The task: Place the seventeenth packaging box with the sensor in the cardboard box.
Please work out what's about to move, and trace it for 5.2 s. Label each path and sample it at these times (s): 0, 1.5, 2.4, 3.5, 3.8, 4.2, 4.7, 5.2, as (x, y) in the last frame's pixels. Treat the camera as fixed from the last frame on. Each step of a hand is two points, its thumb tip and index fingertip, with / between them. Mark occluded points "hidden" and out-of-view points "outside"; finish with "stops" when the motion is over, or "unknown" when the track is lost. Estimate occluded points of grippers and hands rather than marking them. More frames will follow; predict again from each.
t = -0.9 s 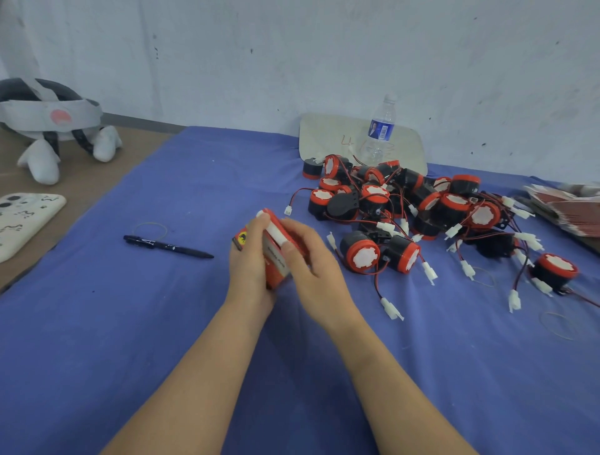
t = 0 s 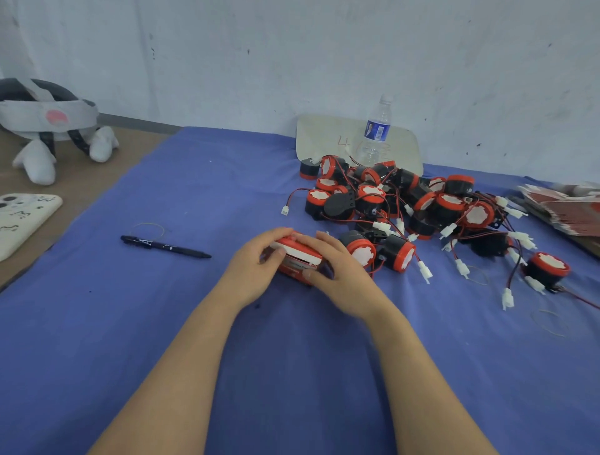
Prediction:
small red packaging box: (298, 260) (306, 267) (311, 270) (299, 268) (307, 265) stops
left hand: (281, 247)/(294, 227) (287, 231)/(288, 240) (301, 243)/(298, 234) (284, 237)/(273, 231) (279, 242)/(300, 232) (293, 244)/(298, 236) (291, 249)/(302, 243) (277, 255)/(304, 243)
right hand: (304, 272)/(295, 232) (310, 272)/(306, 239) (320, 242)/(305, 245) (307, 273)/(313, 267) (318, 258)/(322, 259) (315, 260)/(314, 233) (318, 258)/(311, 239) (310, 274)/(301, 238)

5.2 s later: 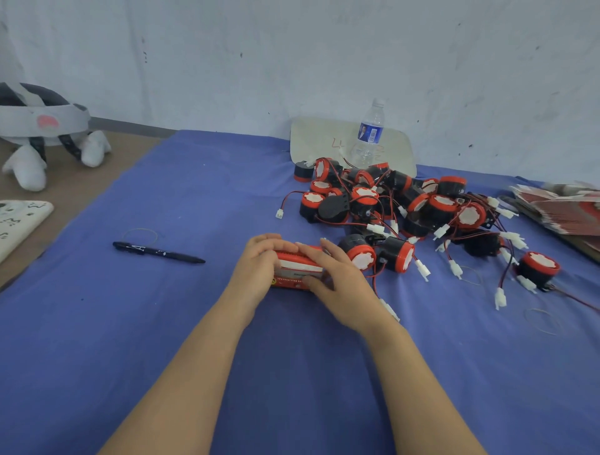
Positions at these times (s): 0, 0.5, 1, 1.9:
small red packaging box: (297, 267) (299, 263) (294, 259) outside
left hand: (271, 259)/(298, 246) (266, 253)/(294, 244) (271, 251)/(264, 227) outside
right hand: (305, 277)/(296, 242) (307, 273)/(289, 241) (299, 278)/(290, 244) outside

